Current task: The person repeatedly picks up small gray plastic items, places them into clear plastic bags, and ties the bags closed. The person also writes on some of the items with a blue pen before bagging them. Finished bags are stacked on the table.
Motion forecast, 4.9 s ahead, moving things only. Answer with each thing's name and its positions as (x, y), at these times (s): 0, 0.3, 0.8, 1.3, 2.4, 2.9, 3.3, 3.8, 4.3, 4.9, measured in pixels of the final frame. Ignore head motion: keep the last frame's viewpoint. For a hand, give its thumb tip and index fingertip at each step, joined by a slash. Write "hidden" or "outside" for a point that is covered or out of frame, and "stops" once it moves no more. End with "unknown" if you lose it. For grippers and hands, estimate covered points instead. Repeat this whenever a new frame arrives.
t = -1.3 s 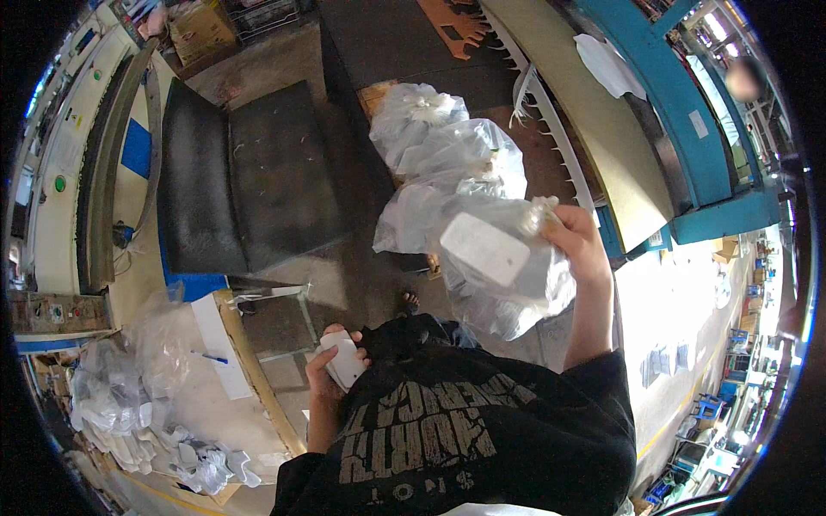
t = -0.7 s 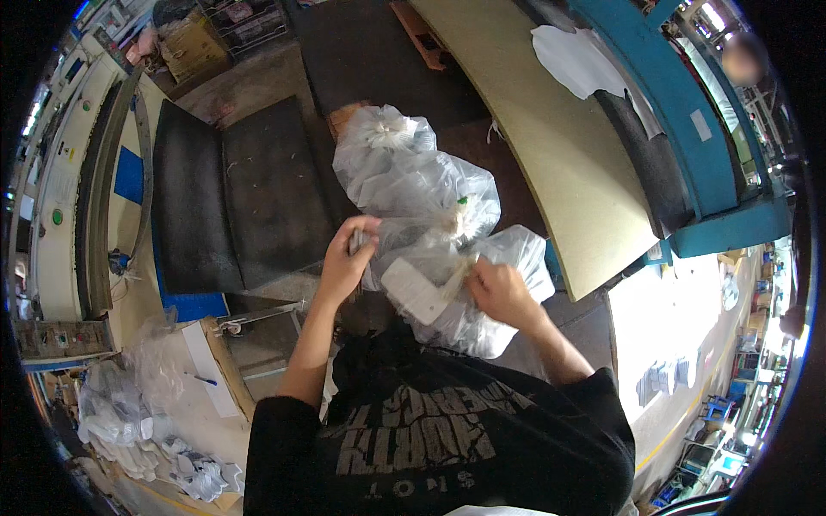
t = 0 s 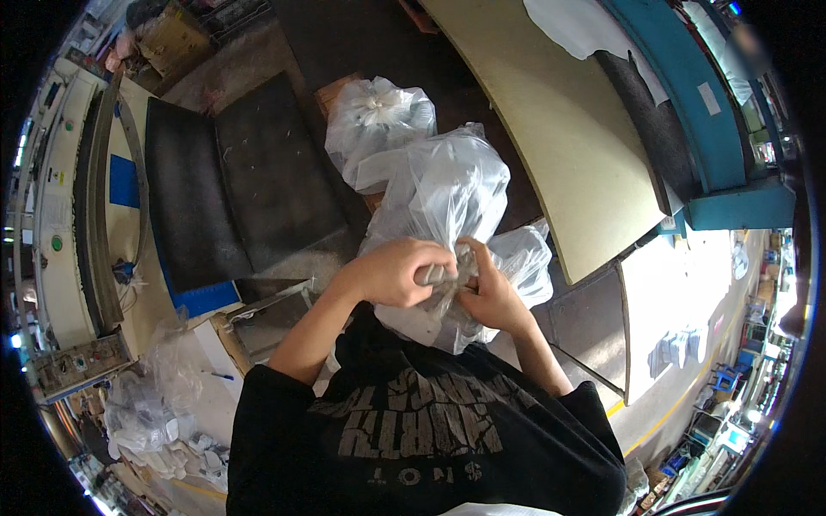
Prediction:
clear plastic bag bundle with white label: (465, 310) (452, 315) (455, 307) (455, 304) (456, 290) (448, 290) stops
large tied clear plastic bag: (439, 200) (440, 217) (436, 213) (433, 206) (449, 184) (446, 175) (449, 174) (449, 174) (445, 171) (457, 177)
small tied clear plastic bag: (378, 125) (378, 125) (383, 120) (369, 153) (265, 447) (253, 462) (253, 462) (253, 462) (253, 462) (256, 454)
blue pen: (221, 375) (221, 375) (221, 375) (221, 375) (221, 375) (238, 371) (210, 356) (204, 361) (198, 366) (255, 436)
white sheet of paper: (219, 361) (219, 361) (219, 361) (219, 361) (219, 361) (219, 361) (219, 361) (222, 355) (214, 385) (271, 457)
small flat whitish-gray item: (435, 273) (399, 158) (357, 180) (321, 201) hidden hidden hidden hidden hidden hidden
left hand: (433, 282)/(449, 270) (415, 171)/(416, 156) (387, 129)/(366, 118) (349, 155)/(351, 155) (245, 460)/(249, 466) (224, 366)/(226, 371) (217, 357)/(215, 360) (222, 334)/(213, 345) (202, 363)/(200, 360) (263, 445)/(263, 444)
right hand: (463, 293)/(465, 245) (457, 304)/(460, 274) (461, 294)/(460, 266) (470, 291)/(464, 258) (473, 255)/(473, 220) (458, 244)/(451, 230) (461, 243)/(459, 229) (461, 244)/(460, 226) (462, 246)/(458, 229) (469, 264)/(469, 245)

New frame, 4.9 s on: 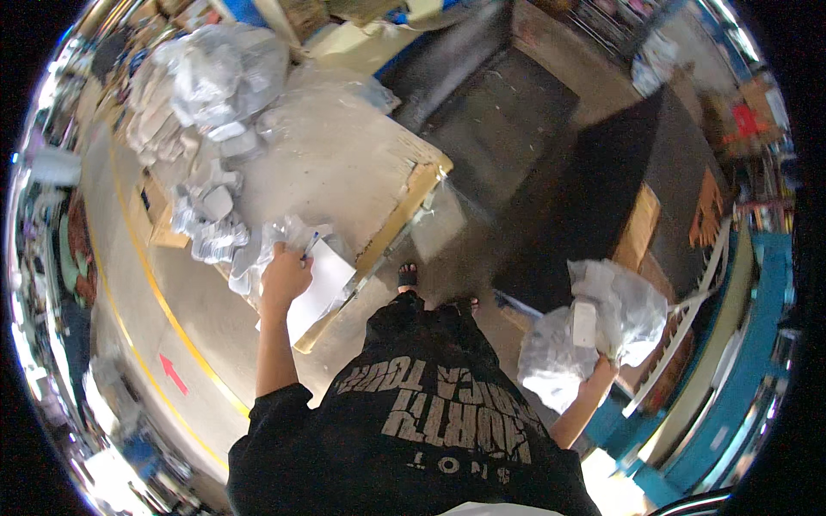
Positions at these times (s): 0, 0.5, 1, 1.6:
clear plastic bag bundle with white label: (561, 355) (491, 377) (400, 452) (354, 451)
large tied clear plastic bag: (622, 307) (576, 351) (445, 430) (394, 454)
small tied clear plastic bag: (287, 258) (321, 270) (386, 314) (526, 355)
blue pen: (310, 246) (277, 252) (359, 269) (550, 303)
white sheet of paper: (318, 286) (280, 287) (360, 348) (523, 363)
left hand: (305, 261)/(299, 259) (287, 252)/(278, 250) (364, 274)/(357, 270) (554, 313)/(561, 305)
right hand: (598, 353)/(603, 345) (535, 397)/(546, 389) (417, 445)/(426, 441) (364, 460)/(371, 459)

